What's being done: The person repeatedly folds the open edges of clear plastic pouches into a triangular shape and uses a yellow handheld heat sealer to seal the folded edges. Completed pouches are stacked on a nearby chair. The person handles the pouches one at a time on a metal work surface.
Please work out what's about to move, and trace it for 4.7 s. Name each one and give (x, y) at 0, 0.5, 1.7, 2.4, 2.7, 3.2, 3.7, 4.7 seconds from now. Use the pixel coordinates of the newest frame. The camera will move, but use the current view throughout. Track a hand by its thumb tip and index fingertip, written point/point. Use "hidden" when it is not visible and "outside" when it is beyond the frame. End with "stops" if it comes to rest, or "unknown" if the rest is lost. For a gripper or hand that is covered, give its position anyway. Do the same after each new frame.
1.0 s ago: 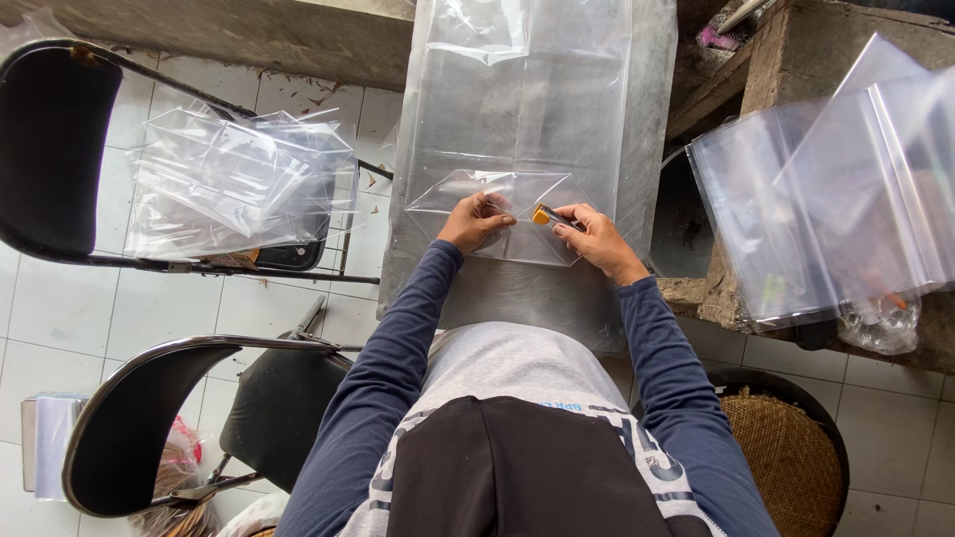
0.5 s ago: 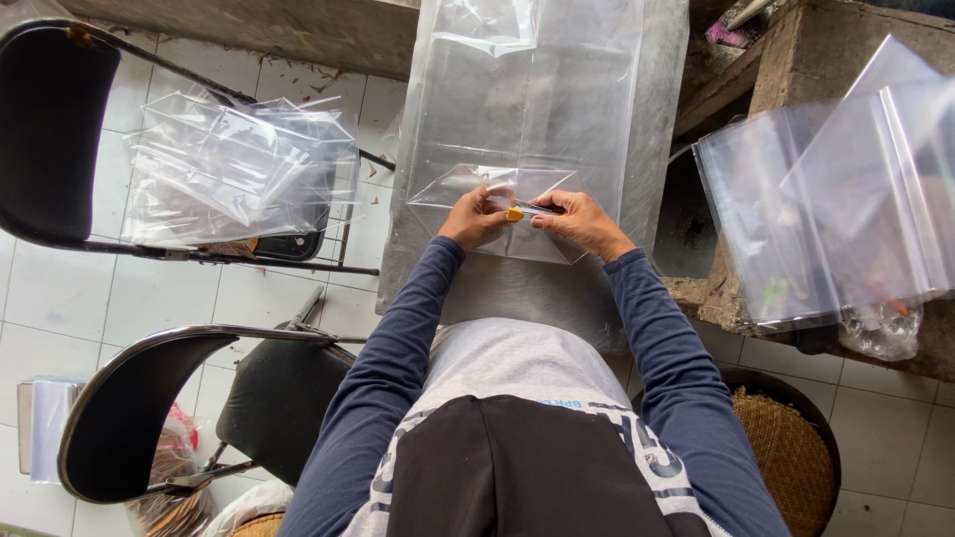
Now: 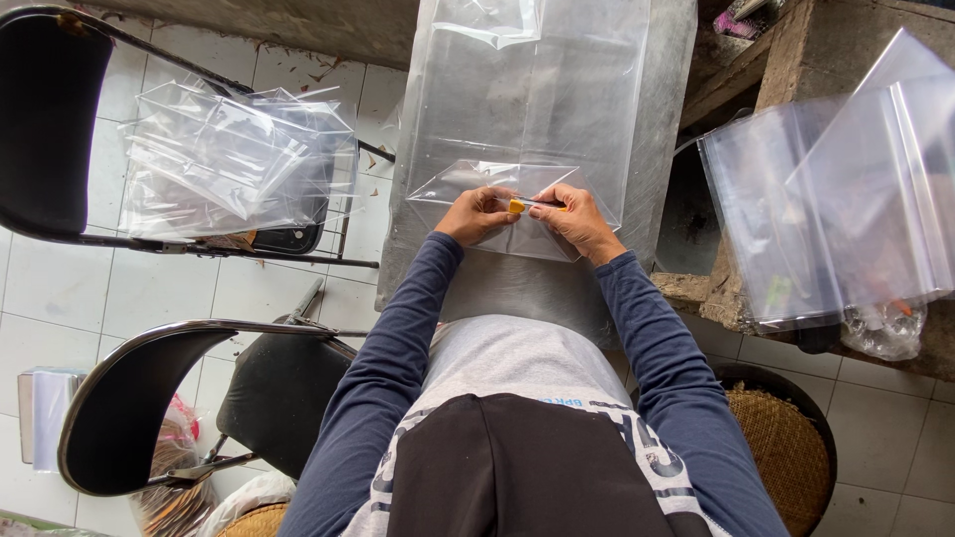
left hand: (515, 217)/(517, 199) (501, 196)/(514, 196) (513, 213)/(521, 204) (519, 224)/(511, 220) (517, 235)/(523, 205) (517, 204)/(525, 214) (503, 197)/(514, 210) (514, 220)/(519, 204)

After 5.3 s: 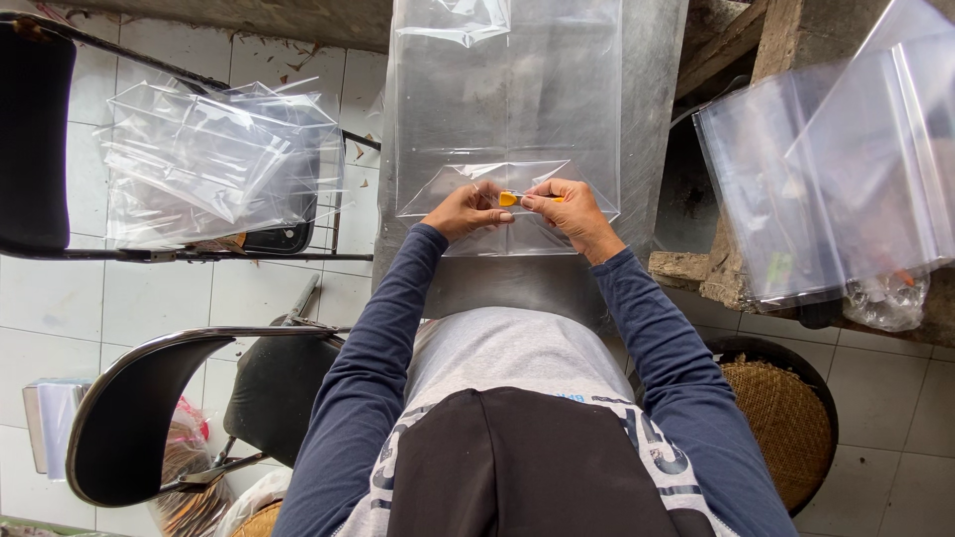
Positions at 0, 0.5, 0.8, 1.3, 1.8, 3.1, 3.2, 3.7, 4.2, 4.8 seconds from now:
yellow and metal handheld sealer: (527, 198) (773, 336) (694, 271) (564, 209) (531, 204) (524, 203) (524, 202) (521, 202) (588, 215) (536, 248)
left hand: (509, 217)/(508, 199) (505, 215)/(509, 195) (503, 218)/(507, 199) (504, 216)/(510, 199) (506, 219)/(508, 209) (509, 218)/(507, 204) (508, 217)/(508, 204) (510, 212)/(511, 206) (477, 222)/(460, 219) (519, 251)/(526, 238)
right hand: (528, 201)/(528, 200) (751, 310)/(702, 283) (698, 267)/(678, 247) (571, 208)/(562, 203) (532, 206)/(526, 199) (520, 213)/(518, 199) (520, 213)/(518, 200) (519, 208)/(519, 205) (592, 224)/(580, 221) (527, 265)/(532, 248)

